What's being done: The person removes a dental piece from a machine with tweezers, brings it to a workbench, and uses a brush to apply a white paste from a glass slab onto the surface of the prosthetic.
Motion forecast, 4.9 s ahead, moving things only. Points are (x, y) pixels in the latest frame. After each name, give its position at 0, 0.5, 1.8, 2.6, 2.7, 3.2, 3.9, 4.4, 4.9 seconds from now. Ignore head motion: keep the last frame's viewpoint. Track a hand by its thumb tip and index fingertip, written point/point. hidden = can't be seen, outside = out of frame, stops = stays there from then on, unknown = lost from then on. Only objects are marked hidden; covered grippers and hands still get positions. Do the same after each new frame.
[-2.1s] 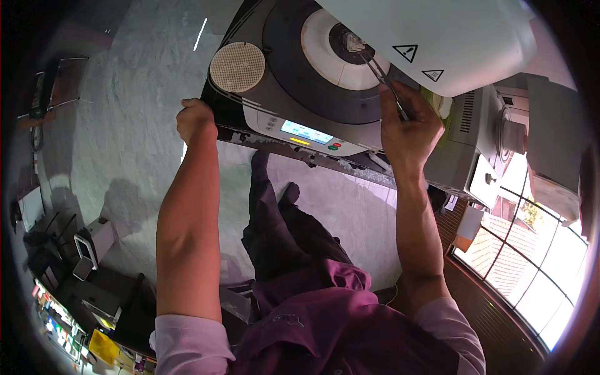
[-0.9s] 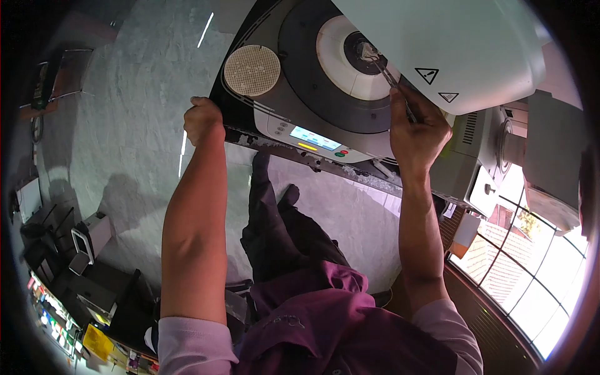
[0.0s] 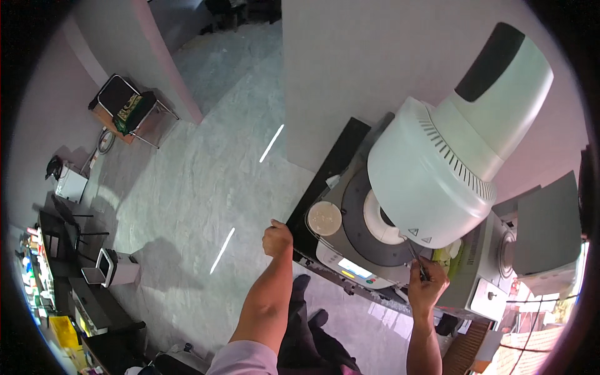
metal tweezers: (417, 260) (421, 269) (423, 291) (362, 312) (356, 312) (352, 304) (379, 330) (424, 334) (479, 313)
dental piece on white firing support: (406, 231) (413, 246) (414, 265) stops
left hand: (274, 217)/(275, 230) (265, 211)/(266, 226) (263, 211)/(262, 225) (261, 211)/(261, 224) (262, 211)/(262, 225) (263, 211)/(263, 223) (255, 206)/(255, 220) (243, 254)/(243, 257) (292, 298)/(290, 294)
right hand: (417, 261)/(421, 256) (423, 273)/(428, 268) (422, 292)/(428, 286) (366, 315)/(376, 286) (360, 314)/(375, 280) (354, 308)/(374, 271) (385, 337)/(386, 329) (425, 343)/(428, 342) (477, 322)/(478, 322)

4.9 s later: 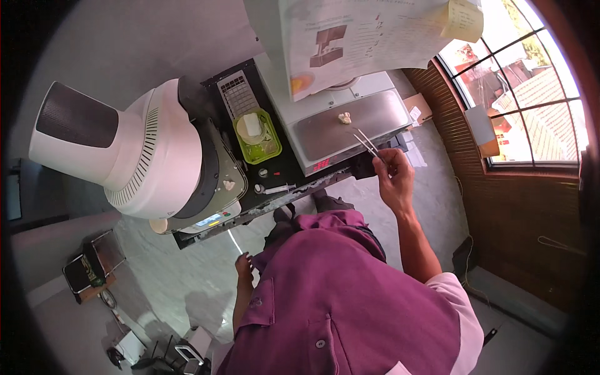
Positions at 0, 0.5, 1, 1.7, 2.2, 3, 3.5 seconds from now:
metal tweezers: (369, 146) (373, 126) (368, 137) (355, 159) (334, 170) (342, 159) (377, 130)
left hand: (249, 250)/(249, 248) (267, 252)/(270, 250) (277, 253)/(279, 252) (282, 261)/(284, 261) (266, 261)/(273, 264) (265, 245)/(268, 256) (261, 239)/(267, 248)
right hand: (375, 157)/(379, 156) (383, 132)/(385, 125) (378, 145)/(379, 137) (368, 163)/(367, 153) (346, 176)/(346, 167) (353, 170)/(353, 160) (386, 138)/(389, 130)

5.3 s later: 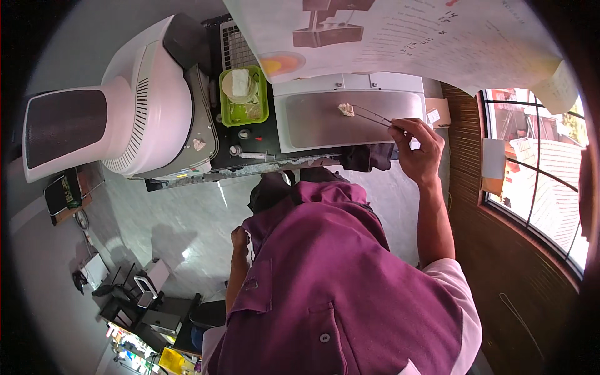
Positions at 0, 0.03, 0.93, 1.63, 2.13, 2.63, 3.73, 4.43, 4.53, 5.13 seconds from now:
metal tweezers: (377, 118) (376, 118) (380, 117) (391, 116) (386, 118) (387, 122) (346, 128) stops
wedge-shaped honeycomb firing tray: (252, 112) (252, 112) (252, 112) (252, 112) (253, 111) (252, 110) (313, 112) stops
tiny dental crown: hidden hidden (354, 106) (367, 103) (364, 106) (363, 109) (318, 117) (315, 114) stops
left hand: (242, 222)/(245, 227) (242, 222)/(245, 227) (243, 222)/(247, 227) (242, 169)/(237, 176) (248, 112)/(241, 106) (247, 113)/(242, 106) (293, 116)/(288, 104) (285, 121)/(280, 112) stops
right hand: (391, 127)/(393, 117) (391, 127)/(393, 117) (396, 127)/(397, 118) (406, 127)/(409, 120) (401, 129)/(404, 123) (399, 132)/(402, 125) (360, 134)/(363, 127) (352, 131)/(355, 124) stops

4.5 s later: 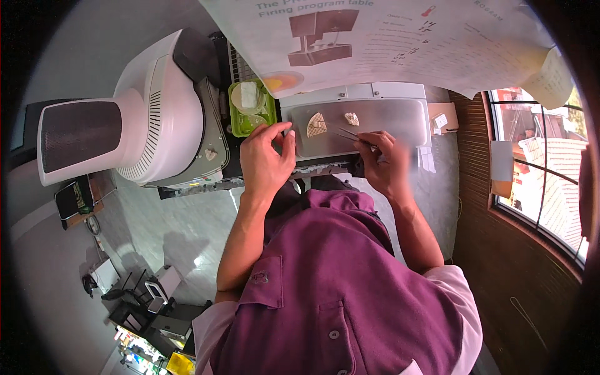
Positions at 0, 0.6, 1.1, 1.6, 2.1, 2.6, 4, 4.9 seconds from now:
metal tweezers: (349, 135) (347, 134) (397, 133) (401, 140) (403, 138) (402, 138) (377, 145) (368, 162)
dental prosthetic on small honeycomb fragment: (352, 118) (352, 118) (352, 118) (352, 118) (352, 120) (353, 126) (352, 135) (308, 179)
left hand: (292, 131)/(287, 122) (291, 129)/(287, 120) (338, 154)/(340, 129) (362, 147)/(357, 118) (363, 148)/(358, 119) (362, 152)/(357, 127) (353, 140)/(343, 128) (311, 181)/(299, 175)
right hand: (358, 140)/(361, 134) (356, 141)/(359, 133) (404, 147)/(408, 143) (408, 154)/(412, 151) (411, 153)/(413, 150) (410, 151)/(413, 148) (388, 157)/(394, 151) (378, 164)/(382, 160)

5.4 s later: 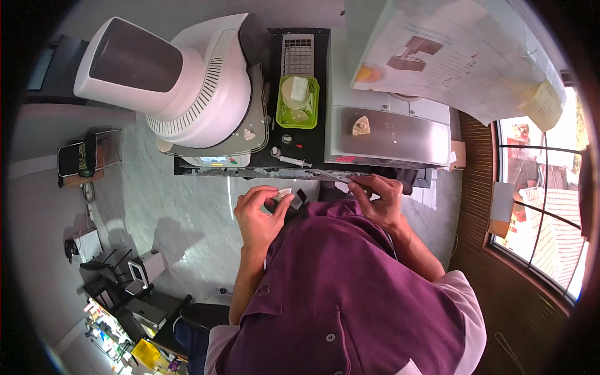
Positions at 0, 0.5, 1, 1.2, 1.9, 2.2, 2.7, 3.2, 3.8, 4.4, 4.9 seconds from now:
metal tweezers: (336, 176) (236, 202) (157, 211) (138, 207) (87, 212) (85, 224) (74, 239) (80, 287) (104, 307) (110, 314) (111, 315)
dental prosthetic on small honeycomb fragment: (283, 194) (202, 217) (147, 230) (128, 226) (98, 235) (89, 246) (84, 263) (96, 294) (101, 314) (106, 315) (103, 311)
left hand: (288, 193)/(278, 189) (208, 216)/(199, 215) (151, 228)/(145, 228) (133, 225)/(126, 226) (99, 234)/(99, 237) (89, 243)/(90, 246) (83, 260)/(85, 263) (96, 293)/(97, 295) (102, 313)/(103, 315) (107, 314)/(108, 316) (104, 309)/(105, 312)
right hand: (352, 182)/(354, 177) (250, 206)/(252, 200) (163, 211)/(166, 205) (143, 204)/(144, 200) (89, 209)/(87, 208) (85, 221)/(85, 219) (75, 237)/(74, 235) (80, 285)/(80, 285) (104, 307)/(104, 306) (110, 313)/(110, 312) (95, 312)/(95, 313)

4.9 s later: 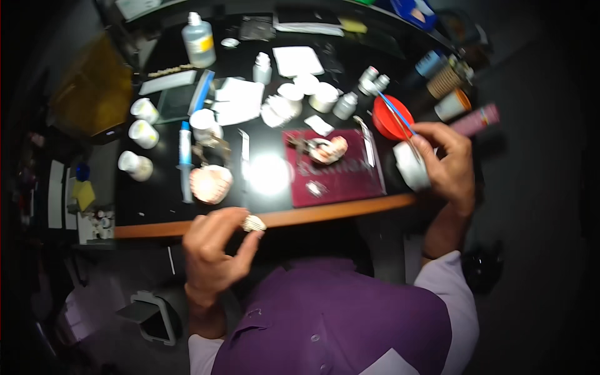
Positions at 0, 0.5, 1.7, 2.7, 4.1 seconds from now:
dental prosthetic on small honeycomb fragment: (253, 223) (277, 224) (274, 193) stops
blue and white paste syringe: (186, 159) (186, 159) (186, 159) (173, 161) (291, 242)
left hand: (254, 231)/(245, 215) (278, 227)/(270, 216) (170, 143)/(160, 142) (170, 140)/(160, 140) (171, 192)/(164, 215)
right hand: (414, 139)/(412, 131) (441, 188)/(440, 184) (350, 221)/(352, 216) (329, 236)/(328, 231) (312, 254)/(313, 240)

